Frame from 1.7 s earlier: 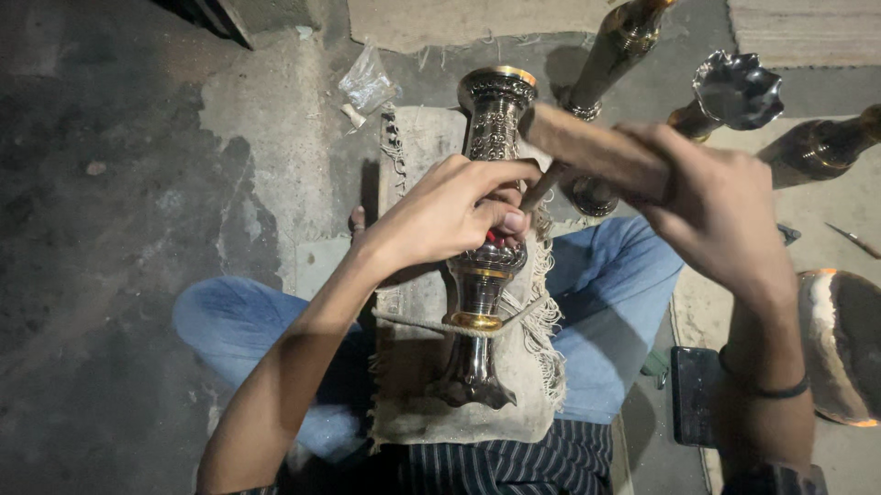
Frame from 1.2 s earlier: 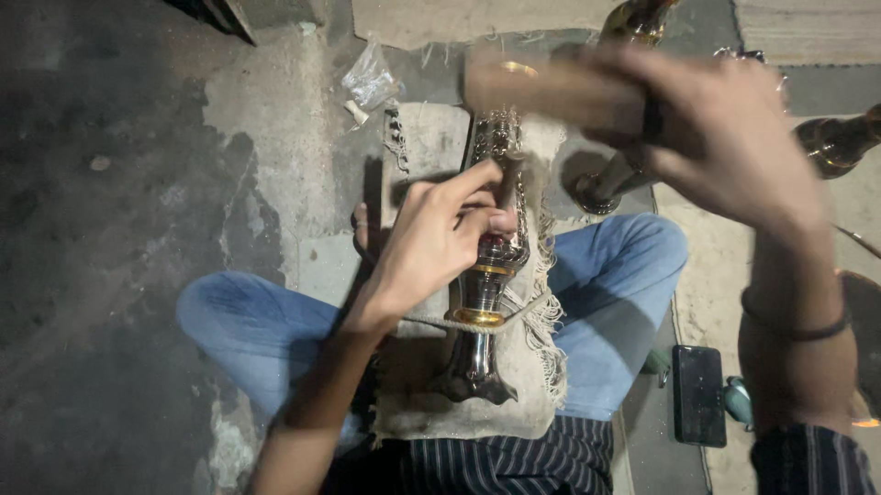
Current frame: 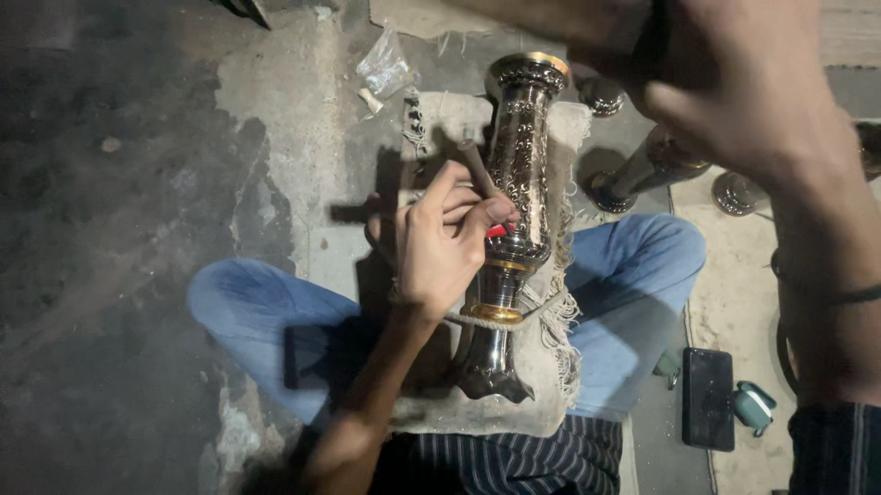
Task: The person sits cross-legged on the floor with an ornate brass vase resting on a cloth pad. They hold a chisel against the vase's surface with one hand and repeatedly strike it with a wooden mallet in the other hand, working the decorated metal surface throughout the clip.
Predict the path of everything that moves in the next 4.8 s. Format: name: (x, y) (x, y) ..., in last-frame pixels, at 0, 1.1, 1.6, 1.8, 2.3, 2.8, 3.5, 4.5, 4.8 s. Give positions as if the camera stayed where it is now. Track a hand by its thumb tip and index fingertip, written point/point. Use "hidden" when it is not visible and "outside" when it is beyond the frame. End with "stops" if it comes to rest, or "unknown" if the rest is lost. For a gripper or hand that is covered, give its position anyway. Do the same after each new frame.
wooden mallet stick: (578, 21) (635, 102) (767, 54) (640, 116) (604, 50) (518, 121) (535, 22) (609, 53) (553, 99)
metal chisel: (480, 176) (531, 167) (558, 173) (560, 178) (516, 174) (494, 189) (476, 174) (514, 168) (489, 177)
left hand: (499, 200)/(492, 192) (522, 199)/(537, 176) (535, 201)/(555, 190) (535, 204)/(561, 188) (503, 197)/(513, 183) (501, 204)/(497, 200) (501, 200)/(489, 194) (521, 199)/(519, 183) (499, 200)/(495, 197)
right hand: (618, 76)/(630, 3) (606, 174)/(640, 123) (682, 144)/(696, 96) (659, 153)/(663, 90) (649, 127)/(620, 39) (611, 97)/(571, 67) (602, 78)/(589, 7) (651, 133)/(618, 55) (642, 141)/(589, 60)

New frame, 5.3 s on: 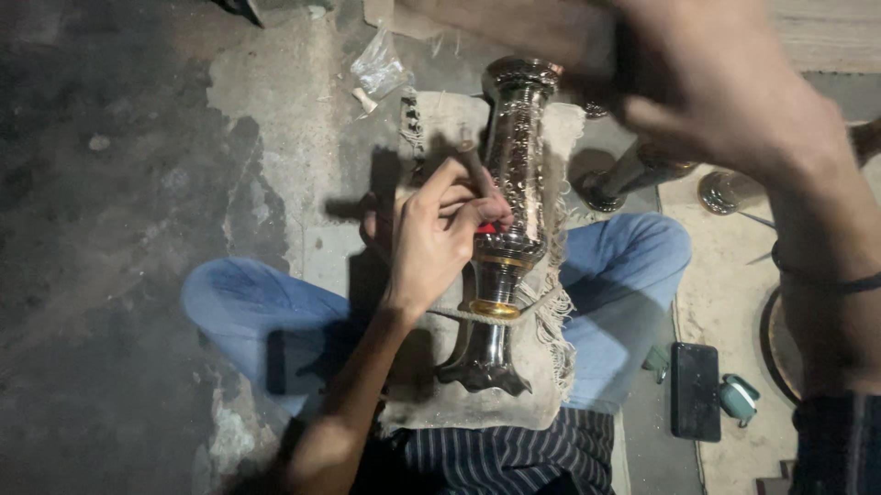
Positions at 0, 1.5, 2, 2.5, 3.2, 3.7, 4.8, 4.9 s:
wooden mallet stick: (530, 25) (584, 251) (612, 237) (672, 242) (654, 258) (722, 229) (690, 217) (624, 219)
metal chisel: (482, 179) (534, 242) (567, 252) (570, 257) (573, 256) (574, 251) (552, 242) (546, 238)
left hand: (495, 199)/(492, 191) (524, 266)/(557, 217) (532, 271)/(583, 237) (535, 271)/(573, 254) (530, 268)/(585, 239) (533, 269)/(584, 229) (519, 264)/(567, 227) (518, 257)/(548, 226)
right hand: (626, 88)/outside (561, 276)/(584, 256) (592, 274)/(610, 238) (601, 268)/(633, 224) (610, 293)/(637, 249) (642, 260)/(686, 219) (640, 266)/(653, 197) (652, 256)/(646, 190)

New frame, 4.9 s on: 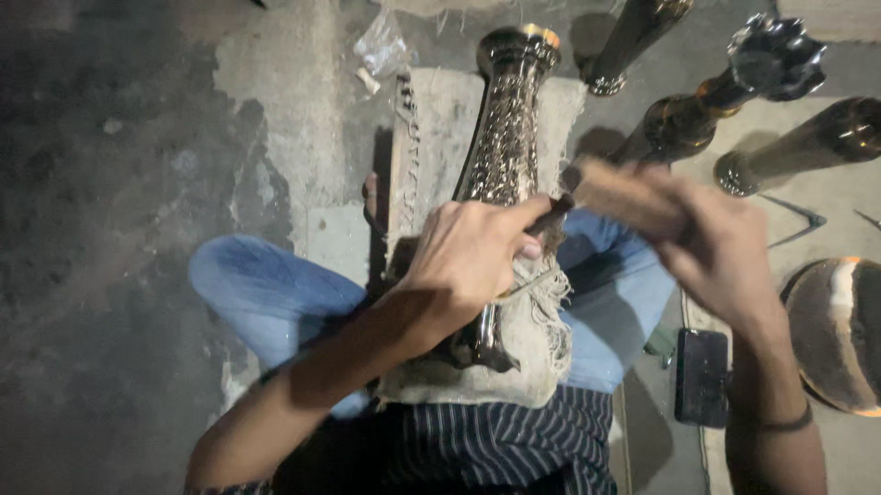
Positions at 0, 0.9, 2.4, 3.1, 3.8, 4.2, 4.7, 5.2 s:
wooden mallet stick: (630, 201) (625, 187) (778, 212) (729, 185) (556, 157) (631, 163) (639, 233) (732, 189)
metal chisel: (546, 220) (553, 222) (584, 236) (560, 222) (513, 219) (547, 224) (563, 245) (558, 226)
left hand: (517, 240)/(549, 208) (533, 245)/(556, 209) (533, 244)/(592, 220) (539, 241)/(557, 216) (508, 237)/(508, 208) (516, 242)/(542, 207) (519, 253)/(570, 224) (535, 243)/(562, 220)
right hand: (660, 240)/(654, 170) (639, 229)/(659, 151) (678, 238)/(730, 199) (668, 236)/(678, 175) (644, 174)/(587, 108) (633, 212)/(637, 118) (645, 265)/(682, 199) (723, 231)/(761, 169)

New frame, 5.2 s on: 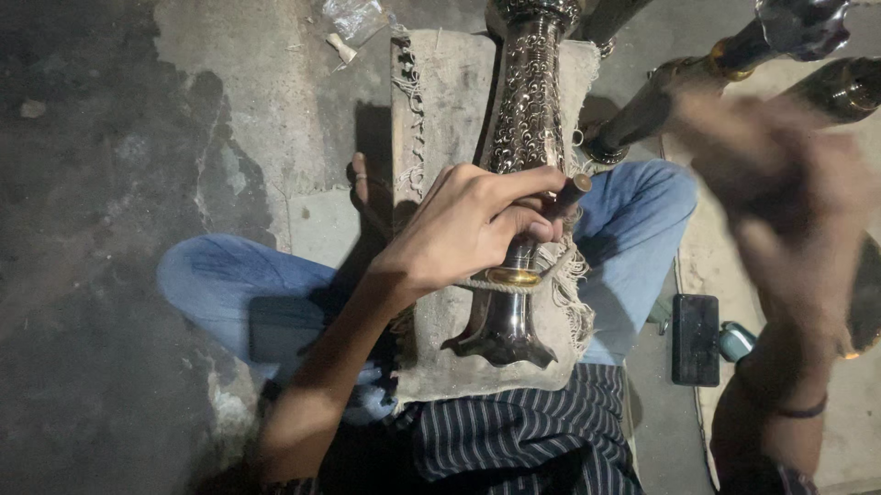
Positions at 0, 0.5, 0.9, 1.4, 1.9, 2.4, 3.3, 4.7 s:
wooden mallet stick: (736, 154) (627, 168) (610, 159) (513, 111) (683, 172) (728, 219) (650, 218) (668, 199)
metal chisel: (566, 201) (554, 212) (545, 209) (509, 190) (487, 186) (585, 213) (561, 217) (538, 185)
left hand: (542, 220)/(570, 194) (531, 222)/(559, 207) (521, 214)/(543, 207) (510, 210)/(504, 200) (503, 216)/(500, 190) (553, 218)/(597, 190) (531, 223)/(574, 206) (522, 205)/(551, 161)
right hand: (725, 197)/(769, 133) (667, 193)/(675, 123) (631, 188)/(632, 93) (592, 119)/(533, 39) (650, 222)/(670, 146) (691, 271)/(725, 205) (684, 269)/(685, 205) (612, 232)/(634, 219)

